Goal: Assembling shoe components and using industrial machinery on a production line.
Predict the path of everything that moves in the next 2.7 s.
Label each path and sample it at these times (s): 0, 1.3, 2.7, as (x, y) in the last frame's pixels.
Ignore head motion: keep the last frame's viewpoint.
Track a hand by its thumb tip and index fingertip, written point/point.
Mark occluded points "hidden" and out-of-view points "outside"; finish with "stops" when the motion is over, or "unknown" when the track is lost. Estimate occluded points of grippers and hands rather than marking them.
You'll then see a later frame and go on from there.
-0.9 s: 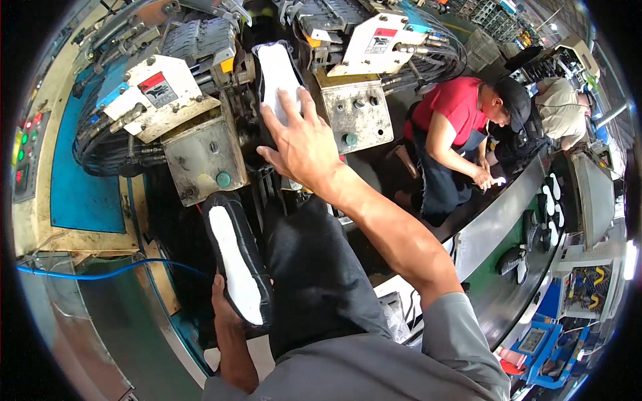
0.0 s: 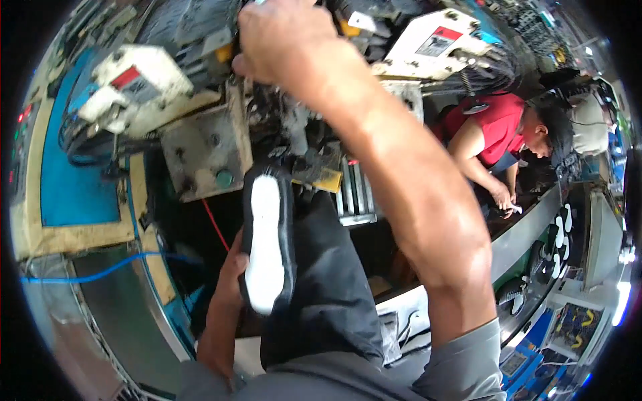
black shoe with white insole: hidden (444, 322) (444, 362)
black shoe with white insole: hidden (402, 339) (355, 307)
left hand: (244, 257)/(254, 225) (185, 259)/(183, 243) (352, 280)/(360, 269)
right hand: (252, 60)/(265, 21) (429, 334)/(433, 332) (360, 348)/(373, 324)

